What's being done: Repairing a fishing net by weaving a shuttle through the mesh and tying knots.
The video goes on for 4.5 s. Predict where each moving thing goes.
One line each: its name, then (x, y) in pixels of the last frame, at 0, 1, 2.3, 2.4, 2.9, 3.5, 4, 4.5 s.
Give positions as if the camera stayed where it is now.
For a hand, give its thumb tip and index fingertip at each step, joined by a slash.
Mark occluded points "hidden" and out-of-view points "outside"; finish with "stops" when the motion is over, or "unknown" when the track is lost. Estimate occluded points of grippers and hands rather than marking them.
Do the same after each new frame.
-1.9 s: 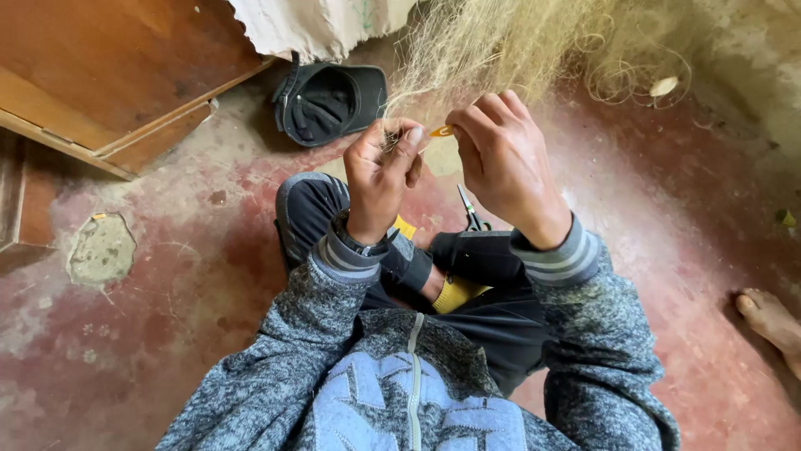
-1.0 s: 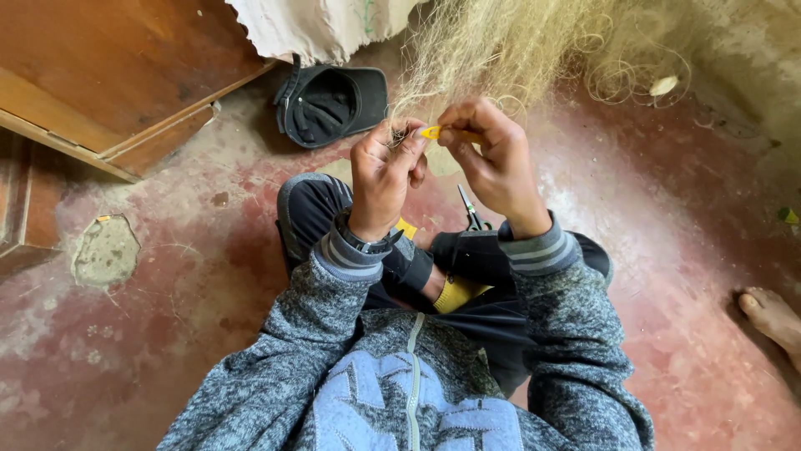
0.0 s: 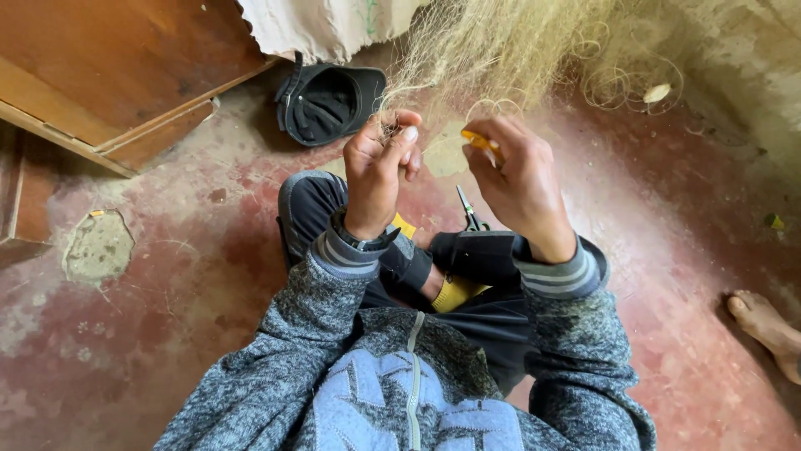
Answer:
yellow netting shuttle: (481, 140) (497, 111) (437, 144) (436, 137) (429, 177) (438, 144) (434, 148) (422, 141)
pale yellow fishing net: (501, 50) (481, 45) (482, 46) (482, 47) (484, 53) (489, 51) (489, 54) (497, 53)
left hand: (412, 129)/(416, 119) (407, 135)/(412, 125) (401, 129)/(406, 128) (403, 131)/(408, 129) (408, 131)/(410, 126) (409, 127)/(411, 127) (408, 133)/(415, 131) (416, 136)/(421, 136)
right hand: (470, 148)/(464, 131) (469, 121)/(462, 119) (454, 143)/(432, 144) (451, 139)/(430, 133) (433, 176)/(426, 179) (452, 142)/(439, 139) (436, 146)/(427, 143) (425, 144)/(413, 125)

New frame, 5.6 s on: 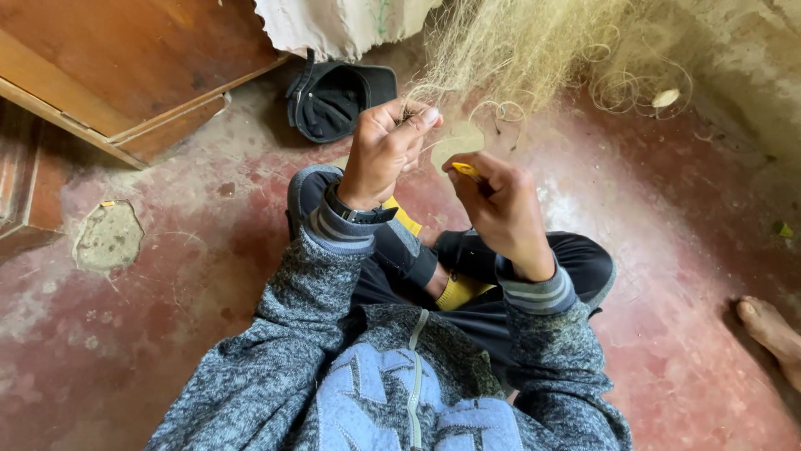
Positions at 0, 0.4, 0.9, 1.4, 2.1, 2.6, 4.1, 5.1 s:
yellow netting shuttle: (466, 169) (454, 191) (469, 197) (481, 143) (496, 148) (497, 151) (543, 148) (517, 137)
pale yellow fishing net: (516, 50) (515, 48) (514, 37) (508, 36) (506, 37) (517, 35) (603, 8) outside
left hand: (435, 114)/(441, 121) (436, 114)/(439, 125) (416, 104)/(428, 114) (420, 115)/(429, 109) (412, 117)/(424, 115) (407, 117)/(421, 113) (416, 111)/(426, 163) (373, 103)/(390, 146)
right hand: (451, 173)/(440, 167) (440, 195)/(429, 186) (440, 198)/(431, 192) (462, 142)/(457, 119) (475, 152)/(466, 148) (476, 153)/(469, 151) (524, 150)/(514, 150) (498, 139)/(492, 139)

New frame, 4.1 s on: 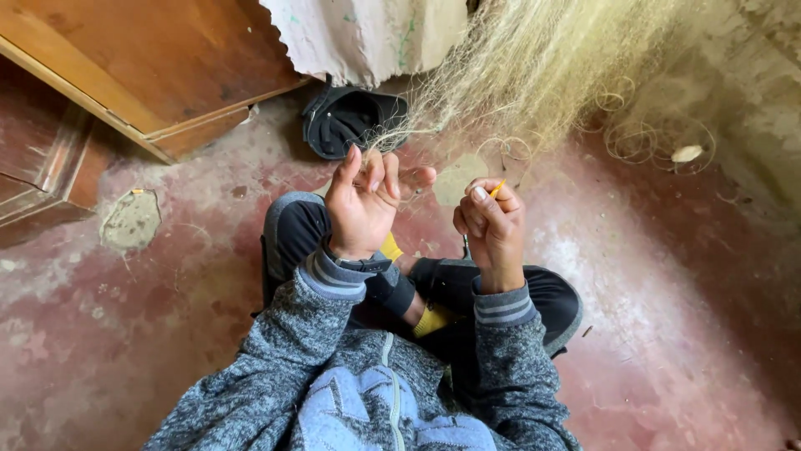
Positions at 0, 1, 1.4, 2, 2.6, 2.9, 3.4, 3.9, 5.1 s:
yellow netting shuttle: (496, 190) (476, 177) (478, 177) (478, 180) (475, 181) (476, 183) (475, 186) (477, 186) (445, 172)
pale yellow fishing net: (532, 69) (475, 49) (480, 52) (478, 55) (478, 60) (480, 62) (479, 65) (477, 64) (467, 66)
left hand: (355, 144)/(365, 191) (333, 132)/(346, 171) (336, 133)/(347, 173) (328, 135)/(345, 175) (329, 140)/(345, 179) (327, 138)/(344, 179) (330, 138)/(347, 178) (326, 135)/(346, 179) (360, 155)/(363, 191)
right hand: (476, 191)/(469, 189) (458, 177)/(453, 176) (460, 176)/(456, 175) (460, 180)/(455, 178) (458, 181)/(453, 179) (457, 182)/(453, 180) (458, 185)/(454, 182) (459, 184)/(455, 182) (420, 176)/(418, 168)

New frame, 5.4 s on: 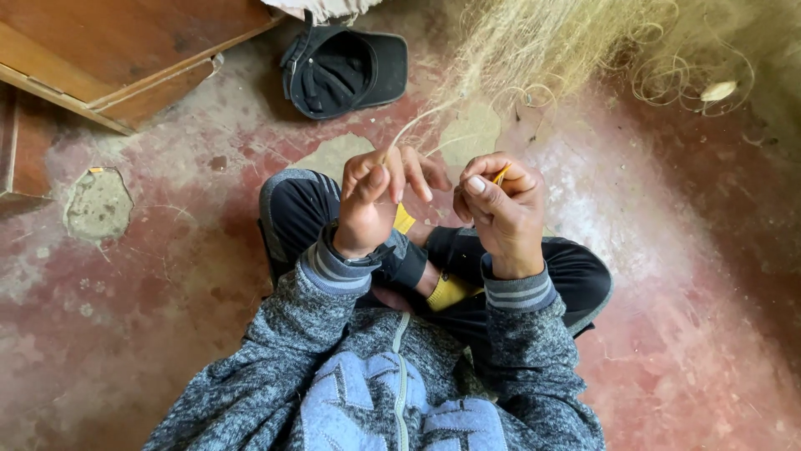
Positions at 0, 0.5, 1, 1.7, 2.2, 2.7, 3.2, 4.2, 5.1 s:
yellow netting shuttle: (499, 177) (500, 186) (501, 188) (503, 190) (502, 193) (507, 190) (557, 181) (453, 234) (614, 320)
pale yellow fishing net: (538, 44) (526, 49) (518, 52) (522, 51) (521, 54) (527, 55) (541, 50) (543, 53) (629, 75)
left hand: (381, 167)/(393, 208) (356, 162)/(383, 204) (353, 159)/(376, 203) (351, 165)/(381, 209) (349, 166)/(377, 208) (369, 147)/(389, 192) (392, 137)/(410, 132) (410, 170)/(423, 165) (519, 137)/(523, 170)
right hand: (470, 182)/(466, 176) (474, 192)/(465, 186) (473, 197)/(465, 193) (474, 198)/(467, 192) (472, 200)/(466, 194) (479, 197)/(474, 191) (535, 177)/(530, 174) (465, 216)/(437, 198) (600, 311)/(595, 300)

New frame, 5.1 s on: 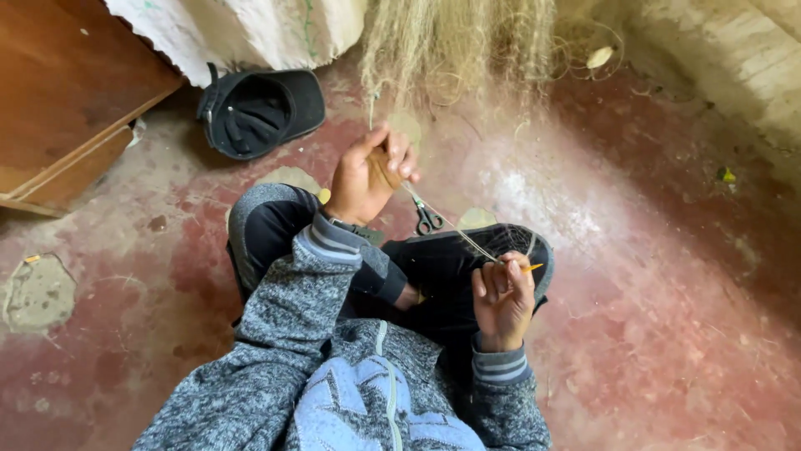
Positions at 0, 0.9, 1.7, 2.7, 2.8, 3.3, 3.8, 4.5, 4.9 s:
yellow netting shuttle: (526, 268) hidden (480, 178) (512, 196) (511, 195) (511, 196) (513, 197) (509, 196) (445, 227)
pale yellow fishing net: (457, 53) outside (427, 14) (435, 24) (432, 24) (434, 24) (440, 25) (431, 14) outside
left hand: (383, 123)/(395, 151) (297, 105)/(316, 82) (300, 120)/(316, 103) (279, 107)/(300, 117) (273, 108)/(288, 130) (274, 116)/(290, 137) (280, 118)/(293, 144) (289, 121)/(307, 145) (322, 112)/(350, 97)
right hand: (513, 264)/(505, 255) (327, 178)/(321, 155) (527, 178)/(491, 140) (535, 182)/(524, 163) (533, 183)/(518, 164) (529, 184)/(515, 166) (522, 187)/(515, 167) (507, 193)/(511, 157) (424, 217)/(416, 208)

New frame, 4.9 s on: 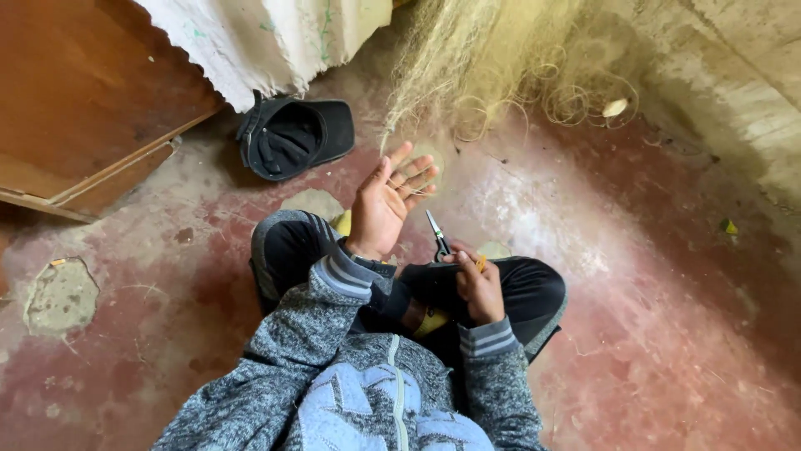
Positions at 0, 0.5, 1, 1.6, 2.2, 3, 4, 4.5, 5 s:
yellow netting shuttle: (479, 264) (496, 229) (525, 226) (509, 211) (509, 226) (504, 234) (379, 217) stops
pale yellow fishing net: (482, 60) (499, 61) (477, 43) (463, 39) (475, 42) (488, 43) (457, 40) (449, 31) (447, 24)
black-handled scissors: (439, 238) (439, 238) (439, 238) (439, 238) (439, 238) (439, 238) (433, 228) (427, 218) (391, 262)
left hand: (387, 158)/(411, 145) (433, 168)/(460, 161) (389, 122)/(422, 118) (374, 126)/(380, 129) (370, 124)/(372, 138) (404, 126)/(411, 132) (379, 119)/(390, 127) (344, 121)/(359, 137) (370, 129)/(355, 141)
right hand: (461, 253)/(451, 244) (513, 204)/(487, 183) (546, 223)/(529, 217) (544, 226)/(532, 230) (527, 228)/(517, 233) (504, 231)/(494, 237) (434, 235)/(441, 234) (431, 232)/(439, 229) (387, 259)/(382, 251)

